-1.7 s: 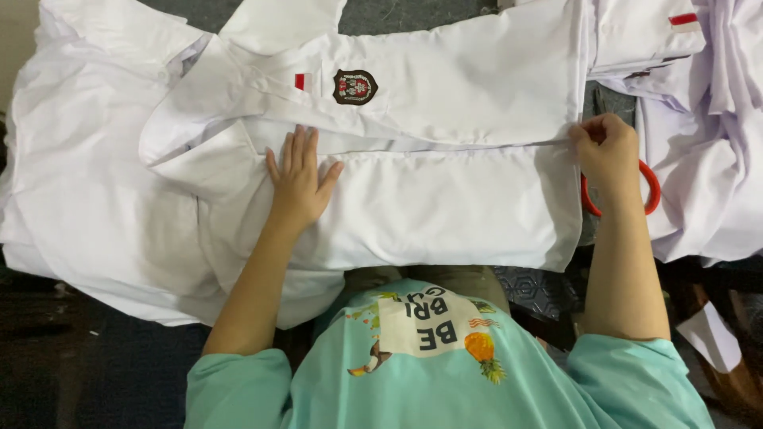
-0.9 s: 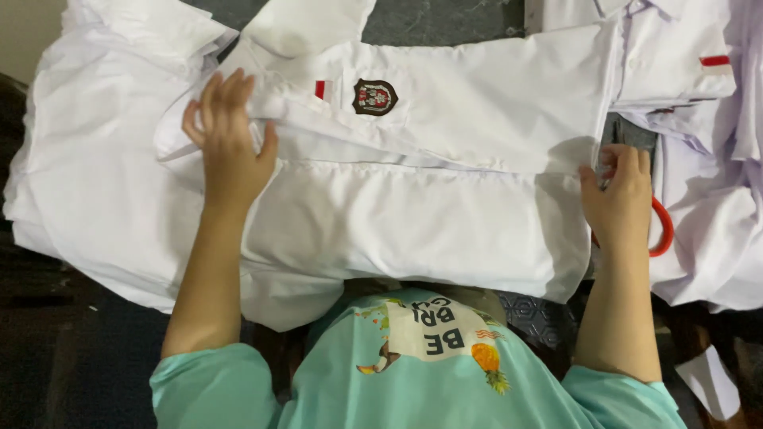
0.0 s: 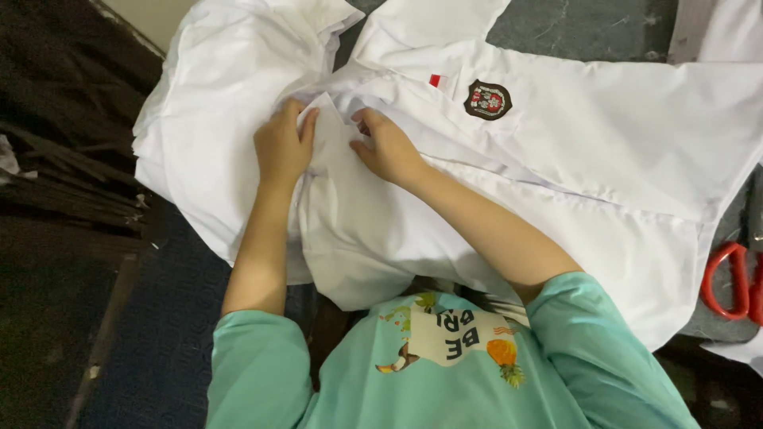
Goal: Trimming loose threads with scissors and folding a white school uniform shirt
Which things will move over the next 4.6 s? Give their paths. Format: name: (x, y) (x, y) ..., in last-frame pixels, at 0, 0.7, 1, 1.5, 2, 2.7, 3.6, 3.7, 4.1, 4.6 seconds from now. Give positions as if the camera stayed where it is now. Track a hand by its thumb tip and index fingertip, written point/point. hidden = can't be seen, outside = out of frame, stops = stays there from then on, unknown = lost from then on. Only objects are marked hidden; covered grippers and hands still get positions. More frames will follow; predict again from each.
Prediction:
left hand: (317, 111)/(303, 116) (331, 60)/(304, 11) (360, 73)/(347, 64) (352, 97)/(358, 95) (351, 108)/(358, 104) (348, 120)/(344, 109) (370, 120)/(357, 114) (364, 122)/(362, 114) (352, 120)/(361, 114) (354, 123)/(365, 122)
right hand: (355, 145)/(357, 120) (353, 147)/(353, 131) (353, 146)/(349, 136) (351, 141)/(346, 131) (360, 129)/(355, 116) (360, 127)/(365, 121) (361, 133)/(365, 132) stops

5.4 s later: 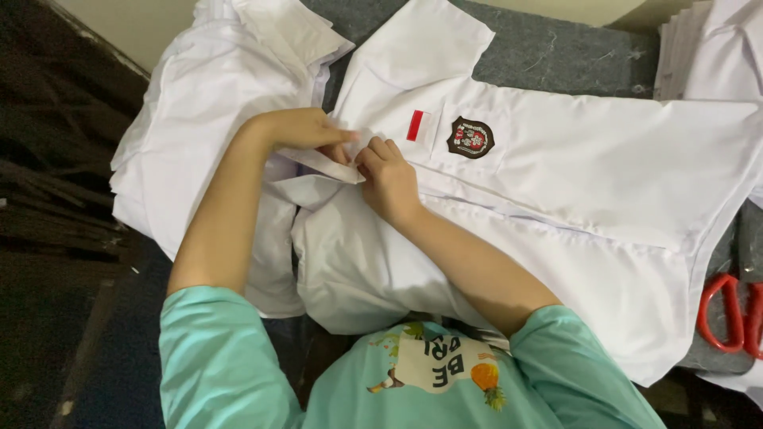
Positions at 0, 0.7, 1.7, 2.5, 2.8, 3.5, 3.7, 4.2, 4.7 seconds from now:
left hand: (359, 134)/(347, 164) (356, 149)/(357, 151) (337, 148)/(316, 179) (322, 136)/(300, 144) (311, 138)/(287, 149) (389, 176)/(396, 164) (395, 179)/(397, 173) stops
right hand: (363, 166)/(362, 167) (359, 153)/(354, 154) (361, 160)/(366, 163) (345, 181)/(330, 155) (344, 182)/(345, 153) (405, 198)/(405, 188) stops

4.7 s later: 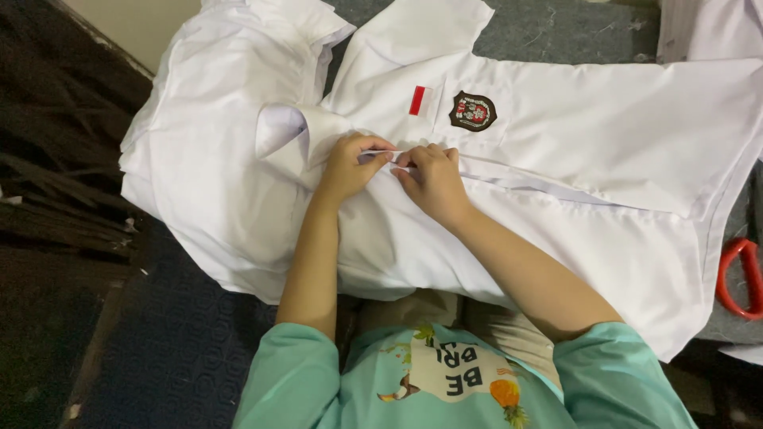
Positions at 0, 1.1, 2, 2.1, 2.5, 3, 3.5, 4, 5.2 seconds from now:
left hand: (394, 156)/(394, 148) (395, 166)/(397, 157) (392, 170)/(390, 166) (393, 169)/(390, 163) (395, 159)/(401, 145) (450, 169)/(450, 161) (451, 159)/(457, 157) (453, 158)/(456, 154) (444, 176)/(447, 167)
right hand: (400, 175)/(403, 168) (399, 165)/(407, 165) (403, 163)/(408, 166) (402, 162)/(409, 163) (458, 180)/(462, 175) (459, 181)/(467, 179) (458, 193)/(451, 177) (458, 177)/(459, 169) (461, 174)/(466, 170)

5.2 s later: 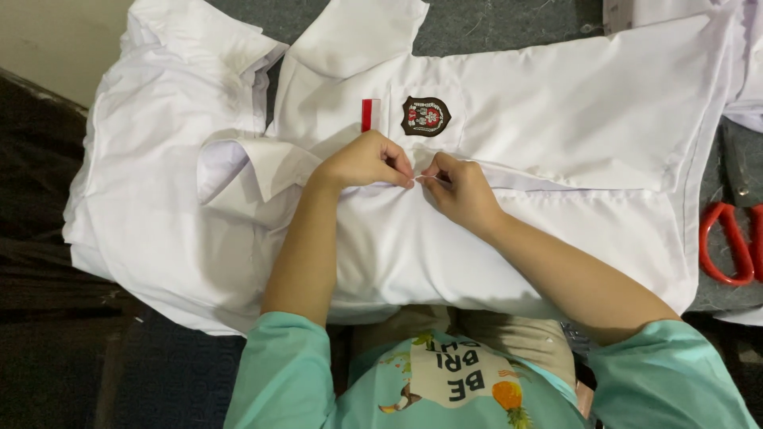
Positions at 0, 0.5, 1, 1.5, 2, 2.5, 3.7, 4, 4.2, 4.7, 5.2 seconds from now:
left hand: (408, 188)/(410, 178) (416, 189)/(414, 179) (414, 183)/(412, 174) (454, 172)/(451, 154) (474, 170)/(480, 166) (479, 169)/(481, 163) (473, 188)/(470, 178) (475, 186)/(468, 180) (475, 186)/(469, 181) (475, 180)/(471, 173) (477, 188)/(467, 181)
right hand: (426, 183)/(430, 178) (428, 180)/(430, 179) (429, 188)/(436, 162) (484, 196)/(482, 182) (485, 196)/(478, 188) (487, 185)/(486, 183) (489, 180)/(492, 178) (489, 178)/(494, 179) (489, 177)/(493, 181) (488, 176)/(490, 169) (489, 175)/(494, 179)

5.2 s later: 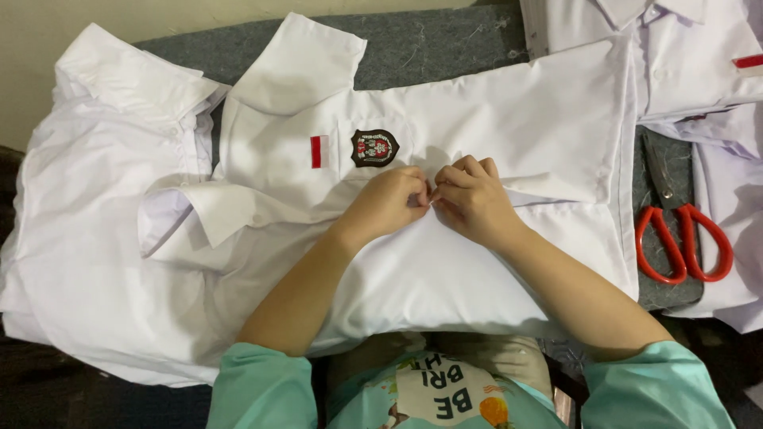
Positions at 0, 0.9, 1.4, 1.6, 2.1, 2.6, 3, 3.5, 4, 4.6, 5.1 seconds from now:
left hand: (428, 213)/(419, 207) (425, 211)/(419, 207) (425, 210)/(422, 203) (426, 208)/(422, 199) (430, 205)/(430, 198) (442, 202)/(448, 189) (491, 192)/(490, 192) (493, 192)/(496, 186) (494, 191)/(496, 187) (492, 190)/(495, 187) (498, 195)/(499, 191)
right hand: (438, 200)/(442, 204) (435, 199)/(437, 203) (436, 194)/(437, 202) (433, 195)/(438, 199) (517, 216)/(521, 206) (561, 237)/(581, 232) (502, 227)/(499, 218) (500, 224)/(505, 208) (506, 216)/(507, 207) (507, 214)/(507, 191) (506, 213)/(508, 204)

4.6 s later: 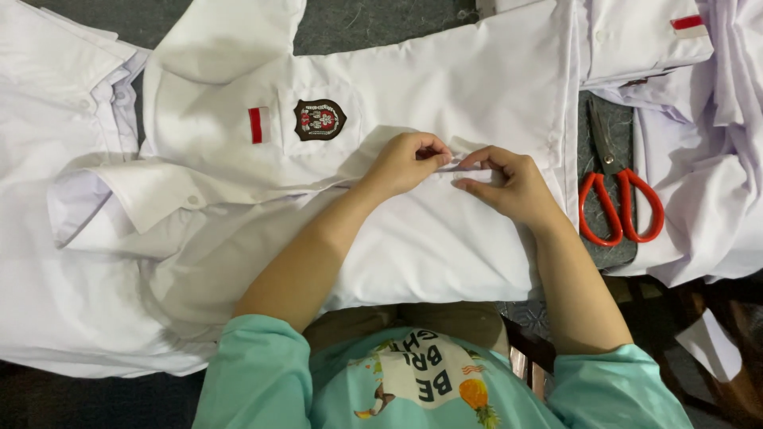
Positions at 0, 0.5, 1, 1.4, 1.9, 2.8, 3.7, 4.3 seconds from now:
left hand: (448, 161)/(450, 158) (453, 166)/(454, 162) (453, 162)/(457, 158) (454, 168)/(456, 164) (450, 175)/(449, 166) (456, 176)/(452, 168) (453, 177)/(451, 170) (444, 174)/(450, 170)
right hand: (461, 185)/(461, 162) (461, 185)/(463, 175) (456, 176)/(460, 167) (455, 174)/(463, 168) (457, 169)/(470, 175) (463, 164)/(465, 175) (465, 163)/(465, 171) (532, 176)/(567, 177)

